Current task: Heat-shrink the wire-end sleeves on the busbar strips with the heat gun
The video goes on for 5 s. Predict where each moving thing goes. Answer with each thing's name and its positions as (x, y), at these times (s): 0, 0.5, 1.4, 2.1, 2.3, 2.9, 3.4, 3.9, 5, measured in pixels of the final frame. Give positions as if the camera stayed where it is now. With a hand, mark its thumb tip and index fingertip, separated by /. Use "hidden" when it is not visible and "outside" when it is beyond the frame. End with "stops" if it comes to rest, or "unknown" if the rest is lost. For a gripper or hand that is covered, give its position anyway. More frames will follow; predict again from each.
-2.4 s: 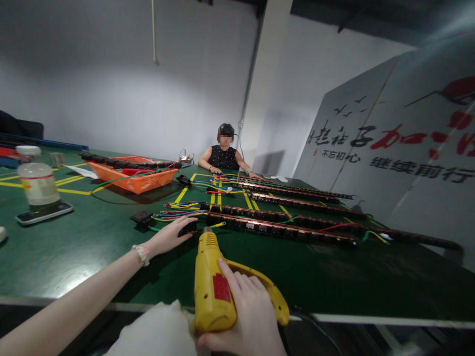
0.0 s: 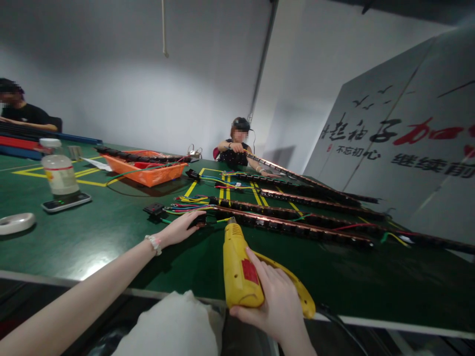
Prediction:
yellow heat gun: (240, 267) (245, 260) (219, 272) (235, 260) (238, 258) (216, 271) (227, 268) (243, 258) (243, 259)
black connector with wires: (154, 211) (154, 211) (154, 211) (154, 211) (154, 211) (154, 211) (154, 211) (154, 211) (168, 220)
left hand: (199, 227)/(206, 214) (199, 227)/(206, 214) (200, 226)/(207, 213) (198, 226)/(205, 213) (198, 226)/(205, 213) (197, 224)/(207, 211) (195, 224)/(204, 211) (194, 223)/(202, 210) (175, 230)/(182, 223)
right hand: (233, 310)/(248, 248) (242, 291)/(255, 244) (205, 327)/(228, 251) (232, 295)/(245, 242) (235, 292)/(246, 242) (210, 323)/(225, 250) (223, 312)/(235, 248) (241, 287)/(252, 240) (237, 289)/(252, 243)

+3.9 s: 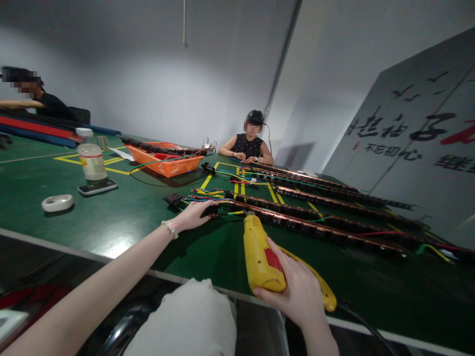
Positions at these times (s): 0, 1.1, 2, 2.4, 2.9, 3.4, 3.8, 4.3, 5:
yellow heat gun: (261, 255) (261, 257) (264, 265) (244, 270) (244, 271) (265, 260) (255, 269) (243, 277) (263, 260)
black connector with wires: (173, 200) (188, 211) (212, 216) (214, 214) stops
left hand: (211, 216)/(219, 204) (194, 221)/(200, 215) (216, 225)/(217, 214) (217, 221)/(219, 209) (218, 221)/(219, 209) stops
right hand: (259, 284)/(272, 239) (255, 285)/(272, 241) (260, 296)/(275, 245) (237, 316)/(254, 249) (233, 325)/(252, 250) (260, 292)/(274, 244) (246, 305)/(266, 250) (231, 337)/(249, 256) (259, 291)/(271, 242)

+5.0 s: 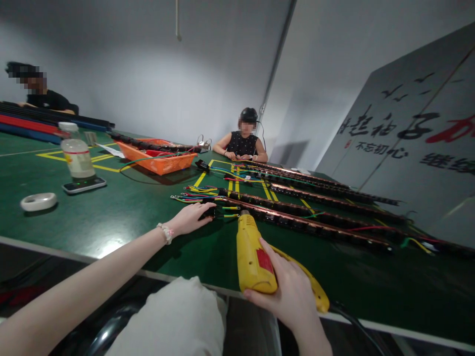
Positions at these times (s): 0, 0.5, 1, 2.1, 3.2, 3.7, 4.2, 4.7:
yellow heat gun: (254, 256) (230, 267) (233, 267) (256, 262) (249, 265) (255, 269) (229, 278) (245, 277)
right hand: (250, 286)/(263, 238) (220, 320)/(239, 246) (222, 326)/(239, 245) (255, 298)/(264, 243) (245, 320)/(253, 245) (249, 317)/(263, 249) (216, 351)/(235, 254) (238, 338)/(251, 252)

